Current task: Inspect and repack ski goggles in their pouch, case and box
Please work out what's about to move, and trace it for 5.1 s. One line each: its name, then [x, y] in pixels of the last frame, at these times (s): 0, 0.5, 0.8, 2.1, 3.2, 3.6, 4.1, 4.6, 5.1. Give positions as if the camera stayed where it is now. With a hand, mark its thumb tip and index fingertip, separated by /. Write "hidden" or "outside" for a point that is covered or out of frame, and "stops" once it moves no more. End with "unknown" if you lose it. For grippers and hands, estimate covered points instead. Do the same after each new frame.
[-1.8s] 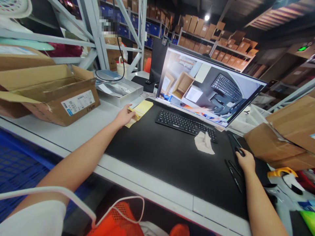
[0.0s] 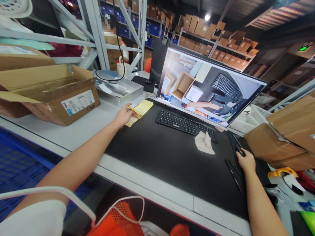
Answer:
left hand: [133, 112]/[132, 104] [131, 113]/[129, 105] [132, 113]/[131, 103] [132, 110]/[133, 106] [134, 112]/[135, 109] [138, 124]/[132, 116] [137, 119]/[132, 121] stops

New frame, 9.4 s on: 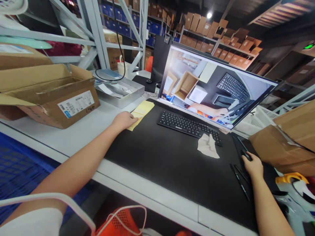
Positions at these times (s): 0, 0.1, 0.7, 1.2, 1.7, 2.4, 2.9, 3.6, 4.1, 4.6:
left hand: [137, 119]/[134, 122] [137, 118]/[133, 122] [140, 123]/[134, 115] [136, 119]/[133, 123] [138, 124]/[133, 123] [150, 134]/[146, 128] [153, 133]/[148, 130] [152, 131]/[147, 129] [139, 128]/[132, 121] [135, 123]/[130, 123]
right hand: [242, 155]/[243, 154] [242, 155]/[243, 153] [242, 155]/[242, 153] [243, 155]/[243, 153] [243, 156]/[245, 155] [245, 158]/[248, 157] [245, 158]/[248, 158] [244, 157]/[247, 156] [243, 156]/[245, 155] [243, 155]/[244, 153]

